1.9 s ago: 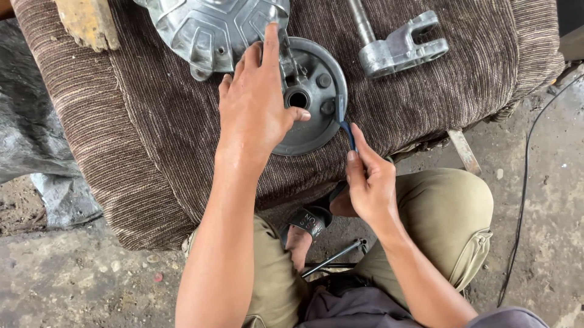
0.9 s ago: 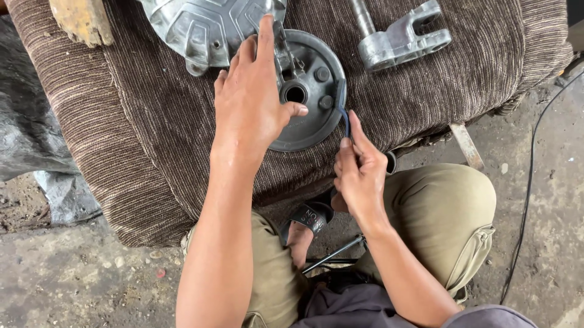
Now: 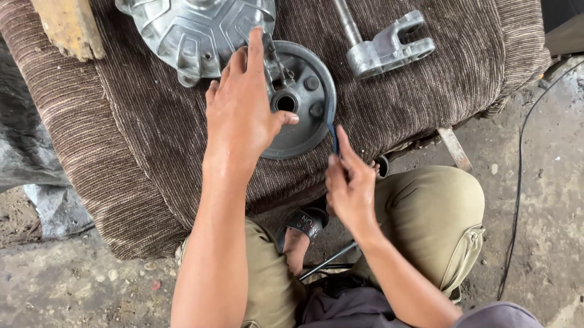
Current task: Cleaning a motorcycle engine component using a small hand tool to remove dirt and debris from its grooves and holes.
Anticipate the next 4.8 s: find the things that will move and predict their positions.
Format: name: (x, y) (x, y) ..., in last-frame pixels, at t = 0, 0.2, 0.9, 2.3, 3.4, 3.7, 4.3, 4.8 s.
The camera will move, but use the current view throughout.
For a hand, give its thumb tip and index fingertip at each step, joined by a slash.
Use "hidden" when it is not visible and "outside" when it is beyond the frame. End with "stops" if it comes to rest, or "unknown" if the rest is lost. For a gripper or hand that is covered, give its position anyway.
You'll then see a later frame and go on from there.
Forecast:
small blue-handled brush: (334, 135) (337, 123) (332, 98) (328, 84) (334, 125) (332, 121) (333, 133) (334, 134)
right hand: (331, 158)/(340, 125) (337, 146)/(341, 114) (339, 123)/(338, 91) (341, 105)/(327, 75) (339, 147)/(342, 113) (333, 147)/(340, 110) (335, 155)/(338, 122) (335, 154)/(339, 122)

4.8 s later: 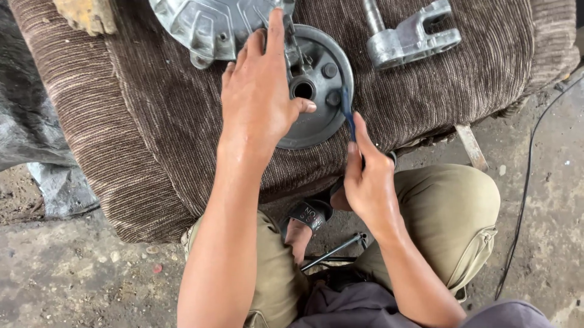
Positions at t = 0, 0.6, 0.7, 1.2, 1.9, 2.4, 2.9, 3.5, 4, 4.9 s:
small blue-handled brush: (351, 123) (352, 110) (348, 123) (325, 150) (338, 130) (324, 145) (317, 158) (326, 148) (325, 144) (295, 152)
right hand: (351, 144)/(357, 111) (348, 139)/(357, 104) (344, 149)/(354, 114) (334, 174)/(335, 141) (338, 164)/(336, 132) (333, 169)/(336, 136) (336, 182)/(325, 160) (353, 166)/(326, 141) (359, 162)/(328, 139) (323, 177)/(298, 140)

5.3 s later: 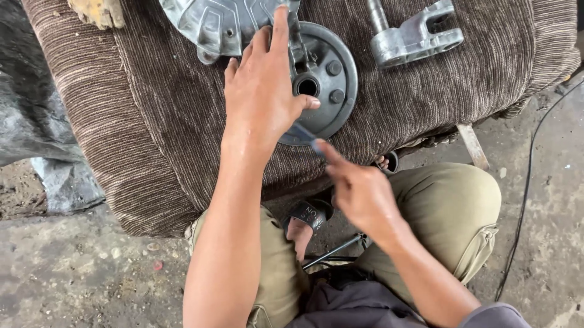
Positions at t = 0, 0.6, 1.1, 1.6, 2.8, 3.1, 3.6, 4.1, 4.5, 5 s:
small blue-handled brush: (317, 149) (336, 123) (340, 110) (356, 100) (358, 111) (355, 83) (357, 85) (356, 92) (356, 80) (356, 80)
right hand: (336, 174)/(321, 142) (340, 149)/(340, 112) (348, 134)/(348, 98) (356, 119)/(359, 88) (360, 131)/(362, 99) (356, 108)/(356, 75) (359, 109)/(360, 77) (358, 113)/(361, 82) (358, 101)/(359, 71) (360, 103)/(360, 71)

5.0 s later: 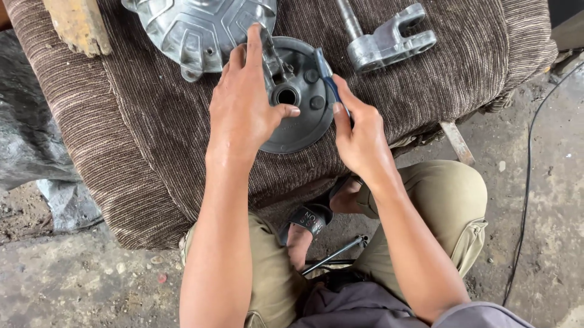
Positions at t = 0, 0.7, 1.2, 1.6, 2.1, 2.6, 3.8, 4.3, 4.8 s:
small blue-handled brush: (332, 87) (335, 139) (341, 144) (344, 140) (353, 117) (349, 117) (333, 137) (308, 154) (301, 150)
right hand: (337, 108)/(335, 78) (337, 157)/(340, 127) (351, 168)/(345, 137) (371, 155)/(349, 128) (393, 124)/(359, 106) (391, 128)/(359, 111) (356, 162)/(337, 145) (333, 174)/(314, 142) (329, 173)/(305, 148)

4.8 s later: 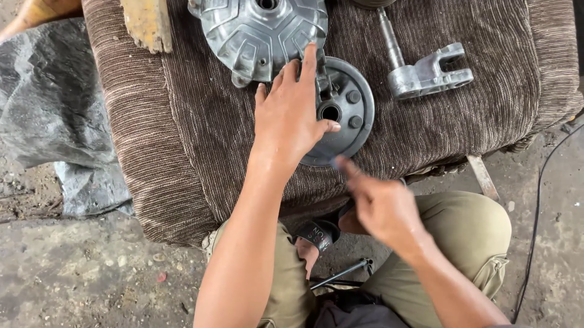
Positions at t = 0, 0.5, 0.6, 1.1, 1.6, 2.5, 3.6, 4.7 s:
small blue-handled brush: (337, 164) (343, 154) (325, 166) (331, 147) (337, 166) (324, 158) (358, 153) (337, 166)
right hand: (362, 190)/(340, 163) (353, 177)/(339, 149) (346, 180)/(330, 153) (347, 173)/(329, 143) (359, 179)/(339, 160) (353, 166)/(323, 153) (381, 160)/(353, 150) (358, 177)/(333, 156)

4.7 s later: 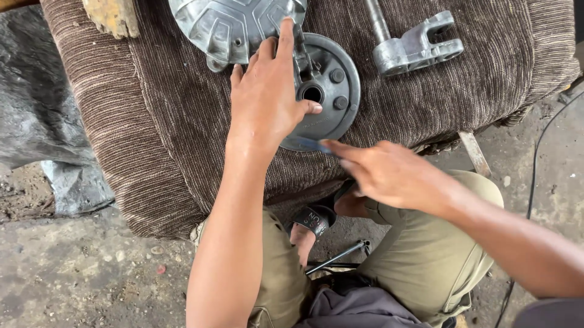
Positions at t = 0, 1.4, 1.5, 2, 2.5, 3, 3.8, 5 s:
small blue-handled brush: (324, 149) (342, 154) (353, 149) (368, 130) (337, 156) (354, 134) (338, 104) (342, 112)
right hand: (346, 159)/(320, 138) (365, 159)/(338, 148) (376, 156)/(350, 143) (383, 152)/(367, 123) (360, 173)/(345, 147) (360, 155)/(354, 127) (342, 129)/(341, 98) (343, 138)/(349, 102)

